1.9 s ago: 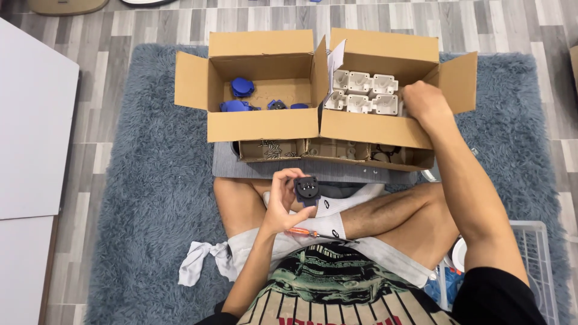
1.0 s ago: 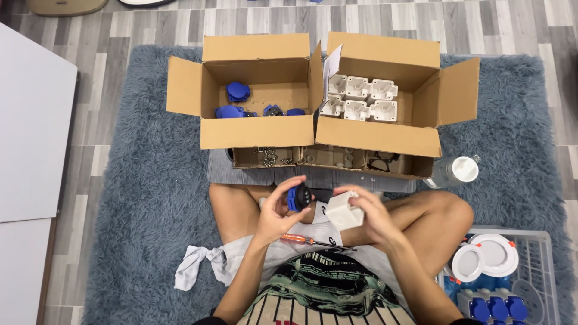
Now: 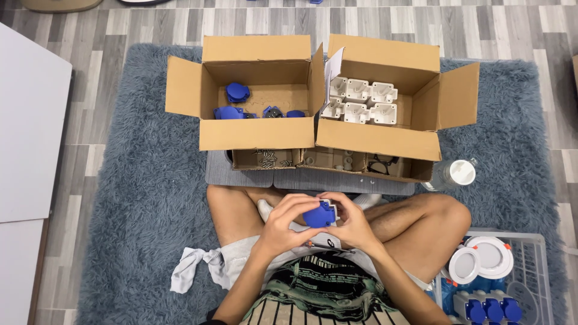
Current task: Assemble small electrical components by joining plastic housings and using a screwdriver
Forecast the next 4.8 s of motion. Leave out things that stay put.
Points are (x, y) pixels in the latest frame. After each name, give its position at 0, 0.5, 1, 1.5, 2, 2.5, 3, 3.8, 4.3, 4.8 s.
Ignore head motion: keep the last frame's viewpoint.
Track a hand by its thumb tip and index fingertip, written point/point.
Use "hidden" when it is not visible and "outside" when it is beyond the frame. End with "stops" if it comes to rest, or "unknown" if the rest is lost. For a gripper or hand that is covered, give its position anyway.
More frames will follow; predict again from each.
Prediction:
blue and black lidded socket: (319, 214) (319, 213) (306, 221) (295, 216) (292, 217) (289, 210) (294, 213) (298, 213) stops
white plastic housing: (331, 214) (328, 213) (310, 209) (303, 207) (301, 208) (298, 201) (301, 202) stops
small whitish plug: hidden hidden hidden hidden hidden (335, 176) (320, 211) stops
left hand: (323, 224)/(319, 205) (327, 231)/(320, 201) (314, 216)/(314, 193) (301, 209)/(303, 197) (297, 208)/(301, 199) (292, 200)/(298, 190) (303, 206)/(302, 191) (309, 208)/(307, 192) (316, 214)/(309, 192) (314, 213)/(309, 192)
right hand: (316, 231)/(323, 197) (318, 225)/(324, 197) (309, 225)/(311, 203) (318, 165)/(314, 153) (292, 162)/(307, 160) (331, 187)/(330, 174) (322, 216)/(319, 209) (321, 214)/(319, 207) (324, 212)/(322, 202) (322, 216)/(322, 209)

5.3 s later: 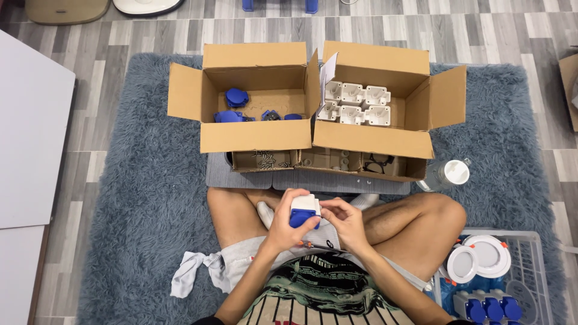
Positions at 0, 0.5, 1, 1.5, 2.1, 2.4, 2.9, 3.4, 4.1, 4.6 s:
blue and black lidded socket: (303, 218) (320, 229) (320, 234) (306, 219) (295, 203) (296, 197) (307, 190) (308, 187) stops
white plastic housing: (306, 205) (318, 215) (319, 220) (308, 206) (302, 197) (300, 193) (308, 193) (309, 189) stops
orange-handled screwdriver: (309, 245) (309, 245) (309, 245) (309, 245) (309, 245) (309, 245) (309, 245) (306, 245) (321, 229) (331, 167)
left hand: (320, 219)/(308, 194) (336, 232)/(325, 203) (336, 239)/(334, 210) (323, 225)/(313, 194) (318, 217)/(299, 187) (311, 207)/(298, 182) (317, 201)/(306, 178) (320, 197)/(306, 177) stops
right hand: (319, 210)/(319, 202) (331, 197)/(321, 210) (329, 202)/(318, 213) (330, 201)/(313, 228) (320, 235)/(325, 232) (334, 248)/(343, 245) (345, 253)/(348, 249) (309, 251)/(311, 240) (322, 237)/(318, 227) (342, 174)/(370, 147)

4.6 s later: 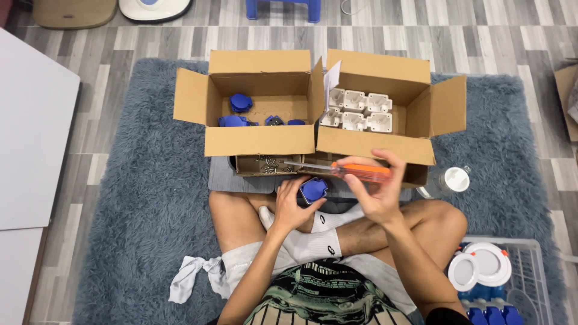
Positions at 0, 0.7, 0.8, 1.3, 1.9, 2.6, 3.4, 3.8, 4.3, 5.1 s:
orange-handled screwdriver: (338, 169) (308, 164) (308, 163) (327, 163) (349, 157) (351, 160) (359, 161) (362, 162) (363, 164) (363, 173)
small dark screw: hidden hidden hidden (278, 168) (283, 160) (284, 164) (296, 167) (293, 164) (294, 168) (303, 178)
left hand: (325, 202)/(310, 177) (321, 204)/(304, 175) (319, 203)/(302, 175) (284, 170)/(273, 155) (282, 160)/(285, 154) (283, 161)/(286, 158) (295, 168)/(297, 165) (292, 165)/(291, 163) (294, 169)/(292, 174) (303, 179)/(304, 175)
right hand: (347, 177)/(376, 150) (311, 169)/(319, 156) (313, 169)/(321, 155) (343, 161)/(357, 144) (376, 155)/(393, 138) (378, 157)/(395, 140) (391, 159)/(409, 141) (396, 160)/(418, 141) (397, 163)/(415, 145) (393, 175)/(408, 155)

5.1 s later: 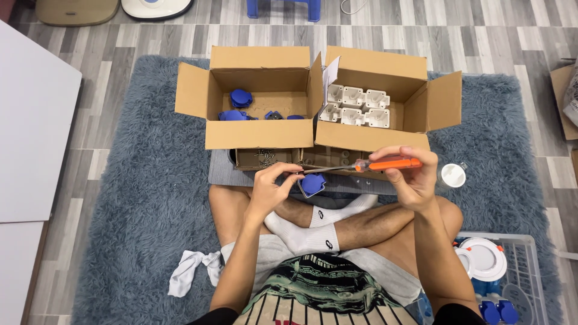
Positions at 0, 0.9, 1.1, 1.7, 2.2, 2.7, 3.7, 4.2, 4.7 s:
orange-handled screwdriver: (359, 166) (363, 163) (360, 157) (342, 144) (330, 151) (330, 158) (325, 162) stops
small dark screw: (301, 172) (320, 185) (324, 181) (321, 162) (320, 167) hidden hidden hidden hidden
left hand: (301, 174)/(302, 170) (316, 187)/(311, 171) (318, 194)/(311, 174) (326, 192)/(312, 169) (324, 195)/(318, 174) (323, 201)/(320, 177) stops
right hand: (389, 169)/(403, 149) (382, 158)/(402, 125) (379, 154)/(396, 122) (352, 142)/(364, 117) (344, 149)/(337, 120) (320, 159)/(325, 129) (330, 164)/(314, 143) (313, 159)/(314, 138) (323, 167)/(317, 144)

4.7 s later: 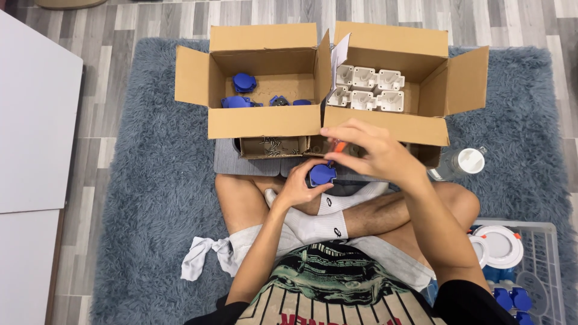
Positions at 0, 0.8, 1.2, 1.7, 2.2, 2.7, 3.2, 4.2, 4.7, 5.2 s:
orange-handled screwdriver: (336, 152) (337, 150) (337, 154) (335, 151) (339, 149) (339, 151) (336, 153) (335, 151) (344, 137) (314, 142)
left hand: (330, 188)/(328, 164) (330, 188)/(327, 164) (329, 187)/(328, 163) (330, 188)/(328, 164) (330, 187)/(328, 163) (330, 187)/(327, 162) (330, 187)/(327, 164) (331, 186)/(327, 162) (333, 184)/(326, 160) (335, 180)/(312, 162)
right hand: (331, 155)/(323, 131) (326, 151)/(322, 125) (344, 154)/(324, 133) (327, 157)/(321, 131) (326, 145)/(325, 124) (340, 155)/(327, 133) (340, 156)/(322, 130) (327, 152)/(323, 129) (357, 134)/(387, 103) (316, 145)/(329, 133)

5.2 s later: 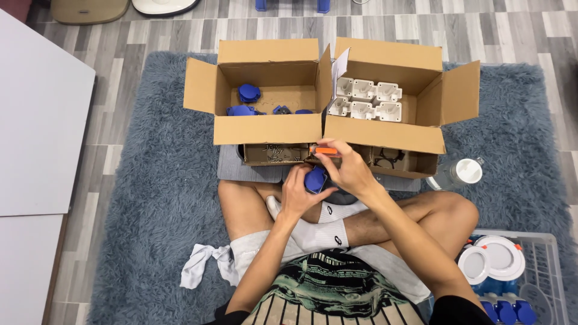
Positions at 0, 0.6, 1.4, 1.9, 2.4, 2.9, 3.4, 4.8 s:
orange-handled screwdriver: (314, 151) (319, 150) (352, 149) (356, 149) (359, 150) (362, 151) (360, 157) (342, 152)
small dark screw: hidden hidden (286, 154) (289, 156) (291, 158) (289, 159) (287, 162) (322, 171)
left hand: (334, 190)/(312, 172) (331, 190)/(307, 166) (289, 156)/(289, 148) (288, 156)/(290, 149) (288, 159)/(292, 155) (285, 163)/(287, 157) (282, 163)/(284, 160) (325, 183)/(315, 161)
right hand: (315, 154)/(329, 143) (322, 152)/(334, 140) (374, 146)/(397, 133) (381, 145)/(403, 132) (384, 147)/(407, 134) (390, 149)/(413, 136) (386, 158)/(411, 146) (349, 149)/(353, 118)

